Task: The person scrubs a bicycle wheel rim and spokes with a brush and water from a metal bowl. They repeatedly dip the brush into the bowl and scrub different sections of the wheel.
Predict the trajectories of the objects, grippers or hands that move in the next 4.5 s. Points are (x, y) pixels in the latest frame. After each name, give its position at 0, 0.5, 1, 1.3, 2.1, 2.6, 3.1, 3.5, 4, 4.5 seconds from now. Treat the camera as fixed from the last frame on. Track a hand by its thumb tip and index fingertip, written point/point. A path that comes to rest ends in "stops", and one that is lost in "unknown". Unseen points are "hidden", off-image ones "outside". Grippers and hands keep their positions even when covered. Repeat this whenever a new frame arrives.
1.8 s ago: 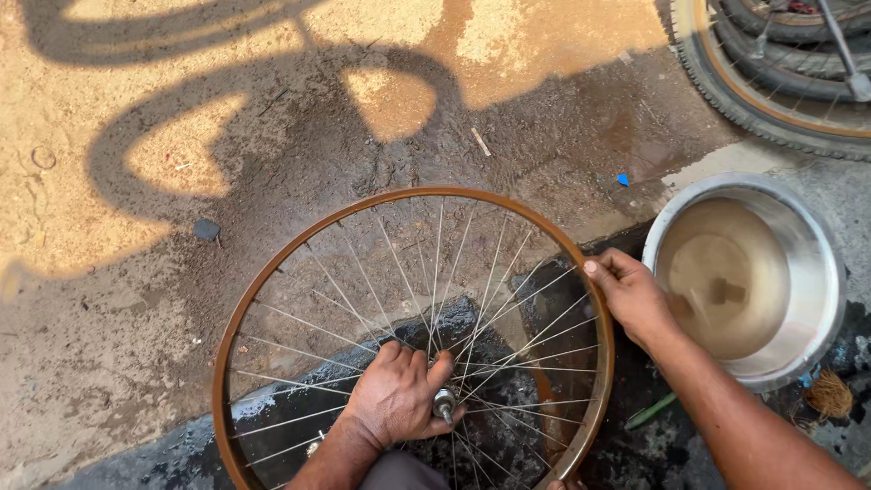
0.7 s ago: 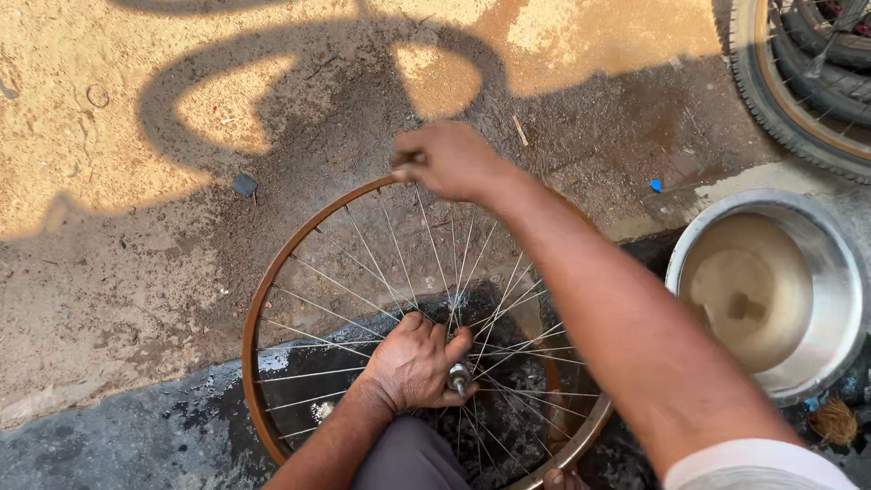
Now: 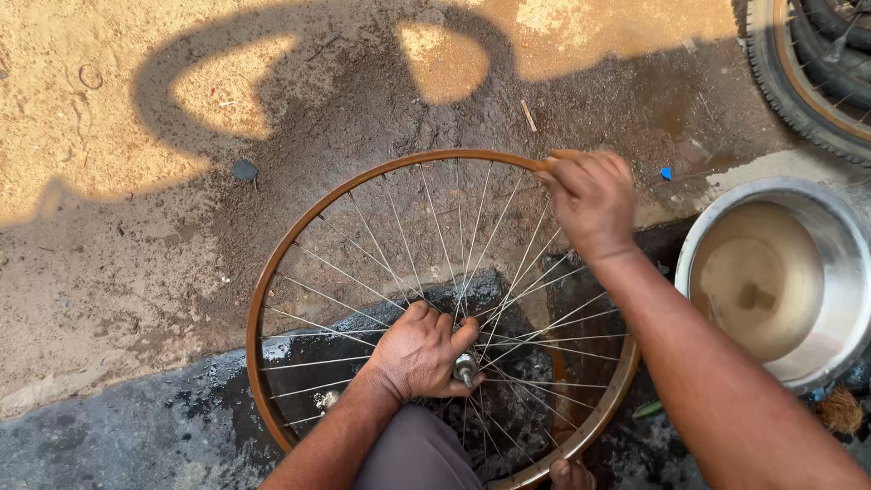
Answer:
small rust-stained scrubbing pad: (555, 158) (677, 237) (777, 300) (741, 306) (645, 321) (625, 334) hidden hidden hidden hidden
left hand: (479, 385)/(464, 325) (481, 391)/(481, 317) (471, 374)/(463, 314) (464, 375)/(459, 317) (467, 372)/(461, 312) (466, 375)/(461, 315) (471, 370)/(465, 310) (473, 372)/(468, 313) (469, 378)/(464, 319) (459, 375)/(456, 314)
right hand: (539, 176)/(546, 170) (264, 212)/(263, 224) (773, 310)/(781, 293) (712, 323)/(719, 310) (647, 328)/(653, 323) (619, 340)/(621, 348) (605, 396)/(598, 410) (613, 381)/(607, 402) (617, 295)/(623, 311) (611, 326)/(617, 345)

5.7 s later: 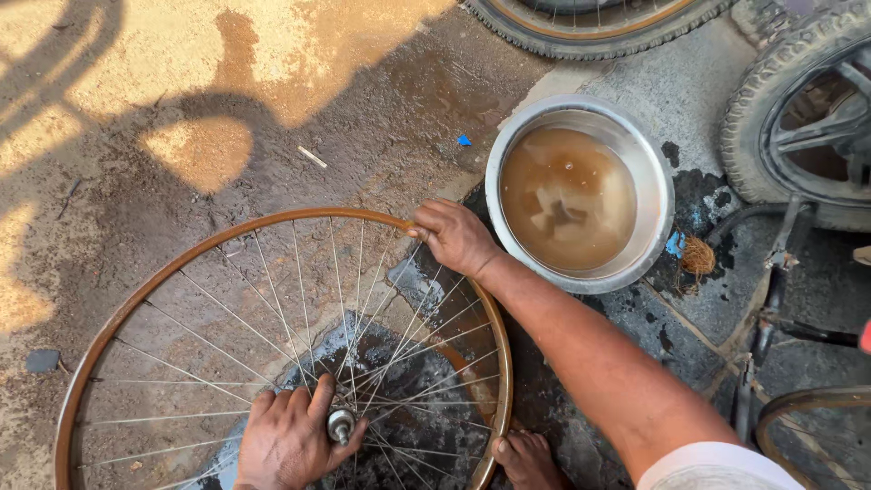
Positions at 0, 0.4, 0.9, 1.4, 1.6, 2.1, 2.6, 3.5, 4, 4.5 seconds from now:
spoked bicycle wheel rim without tire: (310, 397) (312, 394) (307, 394) (309, 398) (307, 406) (310, 404) (308, 404) (318, 385) (350, 423) (340, 429)
left hand: (363, 424)/(329, 370) (360, 416)/(325, 368) (360, 416)/(325, 366) (362, 424)/(325, 375) (361, 426)/(327, 375) (359, 425)/(324, 373) (358, 425)/(323, 376) (368, 417)/(332, 370) (391, 432)/(356, 388) (391, 428)/(349, 375)
right hand: (426, 230)/(434, 226) (501, 300)/(501, 304) (498, 303)/(501, 308) (438, 240)/(449, 235) (479, 285)/(492, 288) (472, 275)/(480, 275) (452, 259)/(461, 257) (351, 199)/(356, 199) (279, 252)/(277, 251) (575, 226)/(573, 204)

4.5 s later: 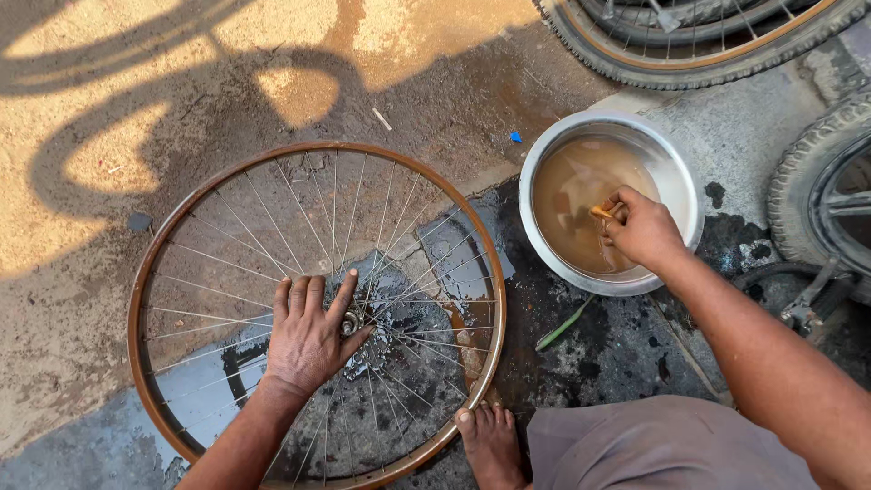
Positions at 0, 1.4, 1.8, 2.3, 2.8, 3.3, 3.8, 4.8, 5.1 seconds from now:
spoked bicycle wheel rim without tire: (331, 316) (316, 304) (326, 300) (328, 301) (339, 304) (346, 294) (345, 305) (328, 314) (333, 297)
small rust-stained scrubbing pad: (600, 212) hidden (629, 206) (624, 164) (480, 150) (655, 186) (635, 221) (525, 213) (664, 186)
left hand: (372, 334)/(352, 276) (510, 270)/(524, 251) (474, 228)/(475, 181) (370, 128)/(357, 107) (432, 156)/(440, 131) (381, 269)/(337, 242) (385, 314)/(381, 296) (516, 293)/(516, 257) (416, 109)/(405, 62)
right hand: (604, 228)/(609, 209) (519, 239)/(515, 244) (627, 192)/(621, 192) (622, 168)/(622, 165) (493, 157)/(484, 158) (654, 188)/(650, 188) (630, 231)/(629, 225) (527, 221)/(511, 222) (657, 186)/(644, 192)

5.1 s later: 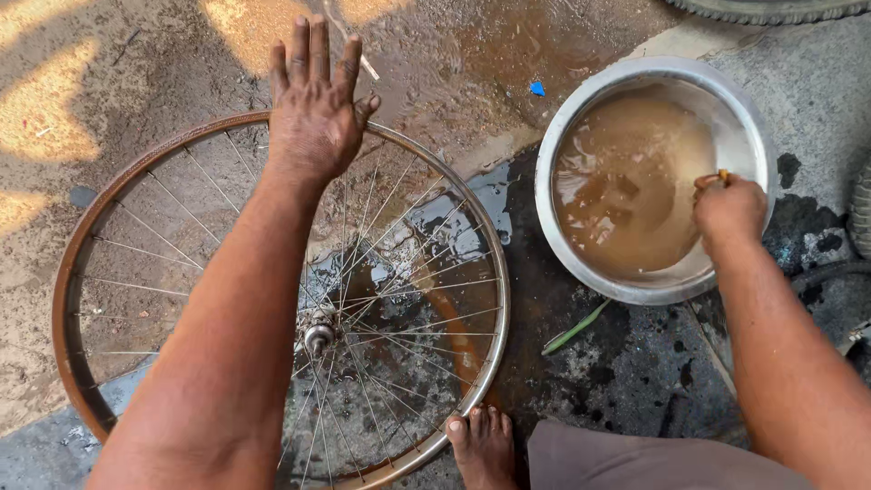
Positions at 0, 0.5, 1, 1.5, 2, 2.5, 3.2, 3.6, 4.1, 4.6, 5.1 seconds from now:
spoked bicycle wheel rim without tire: (299, 316) (317, 321) (319, 320) (324, 317) (336, 326) (329, 334) (322, 330) (324, 332) (316, 320) (314, 310) (342, 326)
small rust-stained scrubbing pad: (721, 178) (609, 156) (492, 158) (684, 149) (543, 137) (699, 194) (684, 229) (652, 231) (662, 250) (673, 231) (683, 215)
left hand: (392, 100)/(380, 40) (494, 230)/(491, 185) (480, 217)/(487, 188) (288, 119)/(282, 90) (229, 154)/(225, 152) (362, 302)/(333, 285) (365, 318)/(381, 287) (409, 343)/(423, 301) (522, 381)/(544, 337) (443, 143)/(444, 94) (487, 197)/(497, 154)
right hand: (711, 179)/(694, 185) (601, 168)/(588, 169) (489, 169)/(471, 175) (683, 148)/(675, 149) (537, 145)/(527, 141) (691, 202)/(687, 192) (677, 236)/(674, 216) (644, 231)/(647, 225) (660, 234)/(642, 240) (680, 190)/(666, 187) (542, 194)/(526, 185)

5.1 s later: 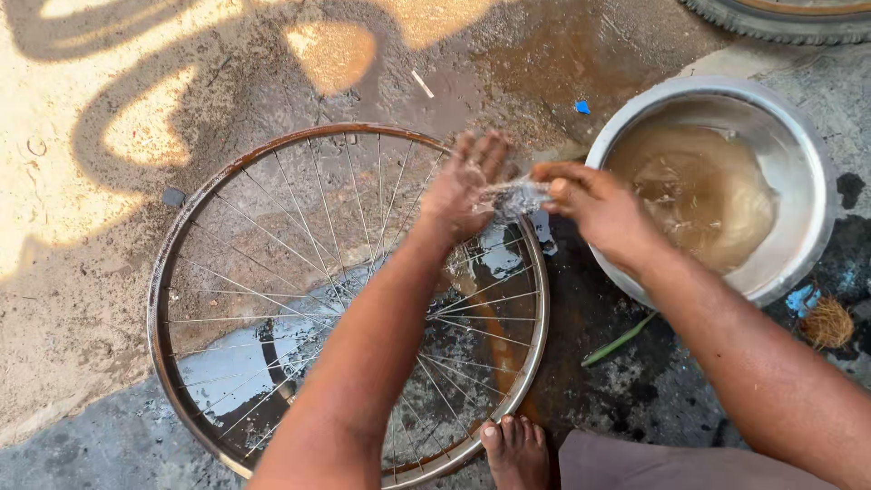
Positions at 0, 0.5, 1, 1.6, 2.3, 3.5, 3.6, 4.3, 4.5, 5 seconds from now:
spoked bicycle wheel rim without tire: (357, 310) (333, 289) (348, 286) (347, 292) (381, 308) (354, 309) (363, 311) (397, 289) stops
small rust-stained scrubbing pad: (706, 220) (717, 205) hidden hidden hidden hidden (700, 222) (826, 239) (835, 254) (765, 232)
left hand: (504, 192)/(516, 151) (402, 206)/(399, 183) (545, 326)/(542, 330) (527, 212)/(520, 233) (510, 167)/(528, 134) (411, 319)/(423, 267) (426, 304)/(414, 251) (432, 290)/(422, 240) (432, 257)/(418, 224) (427, 242)/(406, 207)
right hand: (559, 191)/(544, 182) (700, 202)/(692, 203) (570, 319)/(558, 318) (707, 224)/(696, 228) (613, 182)/(596, 172) (693, 219)/(692, 209) (703, 236)/(696, 217) (831, 253)/(825, 213) (833, 276)/(834, 247) (773, 243)/(776, 230)

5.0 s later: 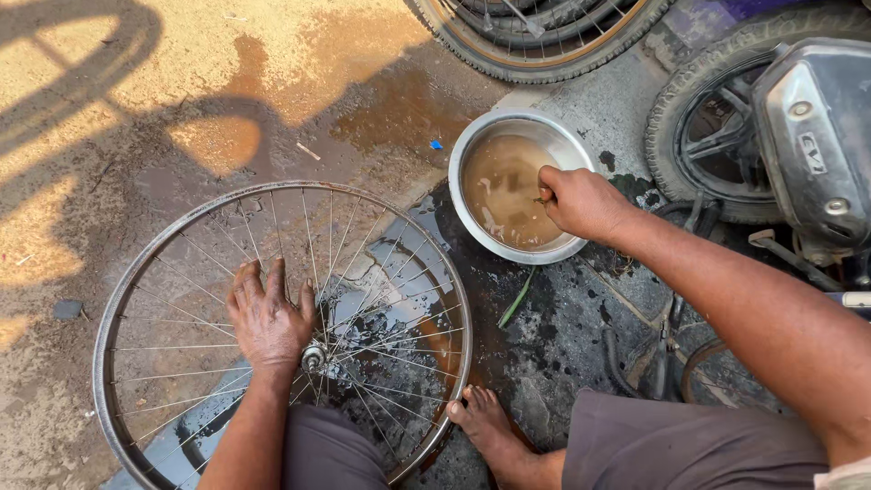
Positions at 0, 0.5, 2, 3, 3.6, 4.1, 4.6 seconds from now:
spoked bicycle wheel rim without tire: (295, 343) (294, 338) (291, 330) (278, 322) stops
small rust-stained scrubbing pad: (542, 199) (532, 215) (455, 260) hidden hidden (415, 208) (439, 229)
left hand: (306, 286)/(276, 260) (299, 280)/(280, 257) (297, 275)/(280, 253) (308, 269)/(286, 246) stops
right hand: (548, 204)/(547, 195) (533, 221)/(525, 211) (455, 260)/(458, 255) (457, 270)/(464, 282) (406, 204)/(416, 210) (419, 213)/(422, 212) (438, 230)/(440, 230)

